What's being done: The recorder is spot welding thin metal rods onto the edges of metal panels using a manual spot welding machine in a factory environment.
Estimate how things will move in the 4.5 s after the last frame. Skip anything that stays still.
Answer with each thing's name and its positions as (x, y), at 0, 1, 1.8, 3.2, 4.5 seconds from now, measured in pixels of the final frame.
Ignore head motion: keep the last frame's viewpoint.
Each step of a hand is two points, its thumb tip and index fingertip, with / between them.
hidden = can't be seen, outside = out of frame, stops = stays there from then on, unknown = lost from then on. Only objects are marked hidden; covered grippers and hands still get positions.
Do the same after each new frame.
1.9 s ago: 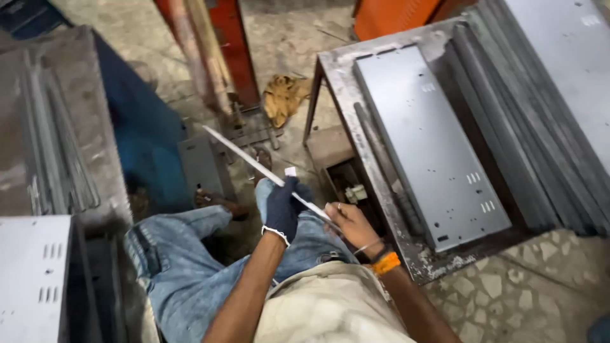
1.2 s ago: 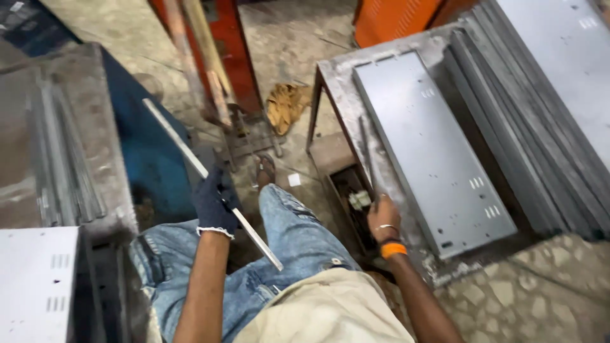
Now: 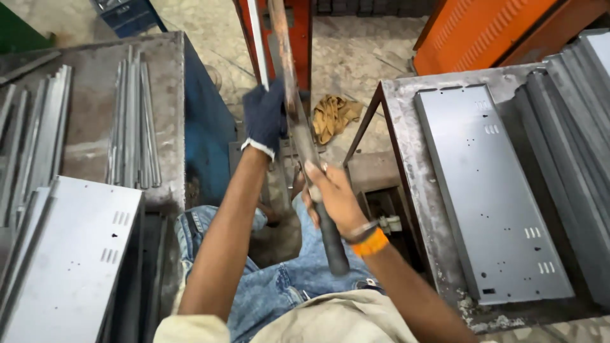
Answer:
shiny metal spacer rod: (261, 67) (246, 41) (253, 152) (449, 187) (482, 165)
flat file with black handle: (313, 171) (310, 155) (380, 176) (427, 187) (427, 187)
gray vented metal panel: (491, 191) (491, 191) (491, 191) (491, 191) (453, 192)
left hand: (281, 80)/(288, 96) (276, 62)/(287, 68) (250, 136)/(267, 140) (406, 219)/(411, 218) (470, 228)/(463, 221)
right hand: (311, 167)/(302, 181) (301, 147)/(297, 163) (370, 176)/(364, 186) (446, 193)/(457, 190) (486, 181)/(482, 187)

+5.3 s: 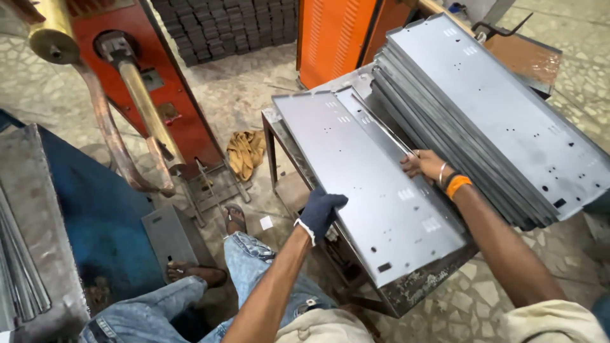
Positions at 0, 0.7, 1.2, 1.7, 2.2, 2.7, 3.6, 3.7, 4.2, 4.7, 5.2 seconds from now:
shiny metal spacer rod: (400, 143) (277, 108) (244, 124) (280, 105) (226, 128) (146, 128) (186, 122) (189, 122) (193, 119) stops
gray vented metal panel: (367, 186) (235, 178) (201, 206) (173, 217) (155, 206) (167, 200) (205, 188) (207, 187) (210, 184) (211, 188) (213, 189)
thin gray metal rod: hidden hidden hidden hidden hidden hidden hidden hidden hidden (8, 225) (46, 218)
left hand: (343, 200)/(344, 201) (205, 236)/(211, 204) (155, 258)/(157, 226) (136, 269)/(137, 241) (60, 259)/outside (14, 211)/(5, 192) (64, 223)/(54, 226) (80, 233)/(52, 243) (70, 255)/(52, 274) (74, 264)/(51, 283) (80, 268)/(78, 275)
right hand: (409, 156)/(404, 163) (274, 149)/(277, 142) (238, 166)/(247, 165) (295, 117)/(290, 131) (236, 128)/(242, 116) (170, 121)/(180, 106) (219, 134)/(235, 130) (222, 134)/(236, 130) (223, 128)/(240, 128) stops

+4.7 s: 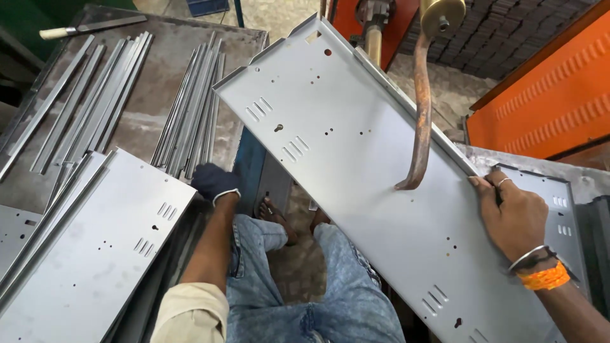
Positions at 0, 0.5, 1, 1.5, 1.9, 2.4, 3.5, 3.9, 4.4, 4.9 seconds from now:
shiny metal spacer rod: (446, 145) (449, 148) (455, 149) (417, 126) (396, 126) (414, 135) (388, 124) (390, 126) (394, 125) (401, 162)
gray vented metal panel: (398, 205) (400, 207) (389, 191) (370, 182) (369, 190) (382, 198) (379, 188) (378, 189) (377, 191) (374, 230)
thin gray metal rod: (217, 110) (232, 117) (198, 110) (129, 96) (268, 158) (400, 136) (379, 126) (380, 127) (385, 128) (396, 163)
left hand: (232, 168)/(211, 171) (226, 169)/(222, 173) (235, 163)/(243, 167) (75, 219)/(80, 199) (139, 177)/(145, 168) (305, 132)/(294, 117) (249, 111)/(254, 95) (252, 112)/(259, 97) (261, 111)/(269, 96) (253, 152)/(261, 139)
right hand: (478, 179)/(486, 183) (480, 179)/(488, 183) (474, 164)/(479, 162) (446, 135)/(451, 136) (430, 127)/(434, 121) (432, 133)/(432, 126) (423, 132)/(426, 123) (423, 133)/(427, 125) (424, 133)/(428, 126) (429, 167)/(439, 172)

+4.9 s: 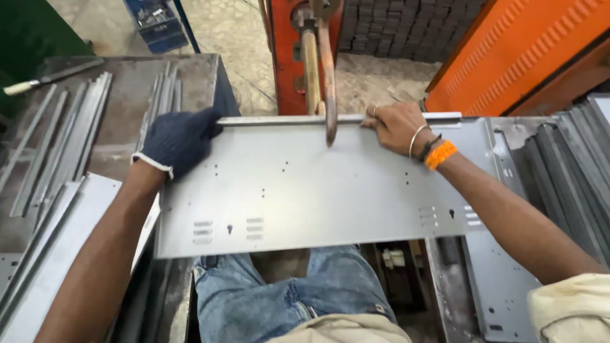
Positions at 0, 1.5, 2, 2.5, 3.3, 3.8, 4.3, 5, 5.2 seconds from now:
shiny metal spacer rod: (338, 119) (387, 143) (431, 139) (436, 138) (312, 141) (268, 148) (270, 153) (251, 144) (235, 149)
gray vented metal panel: (329, 183) (389, 207) (432, 204) (438, 203) (290, 206) (270, 215) (276, 221) (258, 212) (237, 217)
thin gray metal rod: (338, 124) (386, 147) (431, 144) (436, 142) (307, 146) (267, 154) (270, 159) (250, 149) (234, 154)
left hand: (209, 134)/(214, 122) (269, 150)/(268, 145) (302, 119)/(295, 86) (310, 121)/(314, 90) (217, 148)/(205, 122) (310, 150)/(298, 148) (311, 158)/(307, 152) (298, 147)/(290, 144) (277, 149)/(267, 148)
right hand: (365, 120)/(376, 124) (409, 149)/(422, 143) (446, 146)/(466, 139) (457, 145)/(481, 145) (371, 142)/(381, 144) (349, 146)/(356, 141) (351, 147)/(355, 142) (372, 141)/(375, 131) (367, 141)/(369, 130)

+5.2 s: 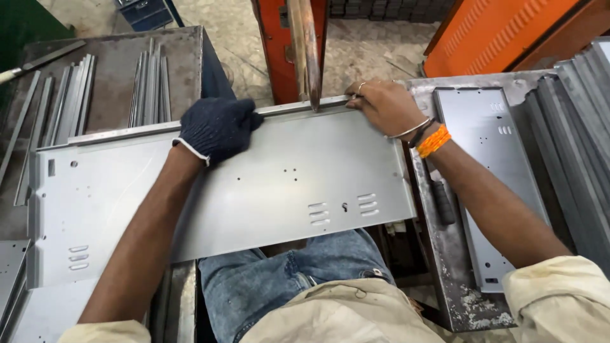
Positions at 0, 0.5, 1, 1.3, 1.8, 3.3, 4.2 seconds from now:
shiny metal spacer rod: (214, 121) (196, 133) (194, 132) (191, 135) (186, 142) (265, 202) (286, 204)
gray vented metal panel: (224, 191) (207, 200) (207, 195) (210, 195) (196, 210) (272, 257) (269, 272)
thin gray metal rod: (214, 127) (195, 137) (191, 132) (183, 131) (185, 141) (273, 212) hidden
left hand: (258, 118)/(248, 119) (245, 128)/(231, 128) (248, 129)/(230, 132) (245, 131)/(230, 134) (230, 137)/(215, 140) (300, 213)/(286, 202) (291, 218)/(281, 204)
right hand: (351, 103)/(353, 92) (347, 108)/(344, 103) (349, 106)/(334, 100) (345, 99)/(329, 87) (335, 111)/(332, 101) (349, 207)/(345, 182) (374, 194)/(374, 181)

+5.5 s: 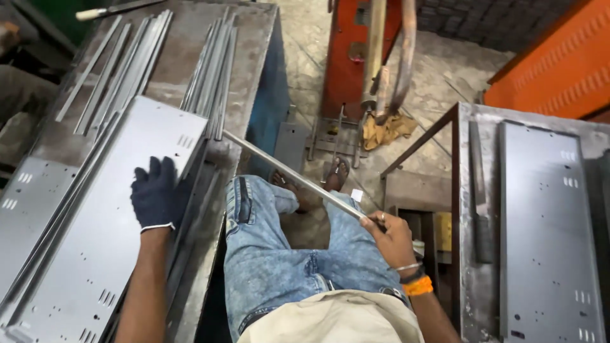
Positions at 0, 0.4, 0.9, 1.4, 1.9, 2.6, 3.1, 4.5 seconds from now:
shiny metal spacer rod: (319, 191) (321, 185) (468, 229) (522, 259) (541, 250) outside (581, 158) (582, 132)
gray vented metal panel: (110, 229) (136, 204) stops
gray vented metal panel: (548, 238) (548, 238) (548, 238) (548, 238) (553, 235) (534, 241) (483, 155) (389, 120)
thin gray metal rod: (62, 214) (89, 193) hidden hidden hidden hidden hidden hidden
left hand: (185, 181)/(168, 161) (253, 166)/(247, 147) (415, 190)/(419, 187) (459, 193)/(457, 196) (487, 222)/(485, 226) (530, 240)/(527, 235) (474, 184)/(477, 166) (328, 85)/(302, 68)
right hand: (363, 220)/(367, 222) (366, 212)/(370, 209) (462, 226)/(465, 218) (510, 240)/(520, 239) (524, 239)/(534, 236) (605, 233)/outside (545, 178)/(548, 166) (546, 118)/(547, 107)

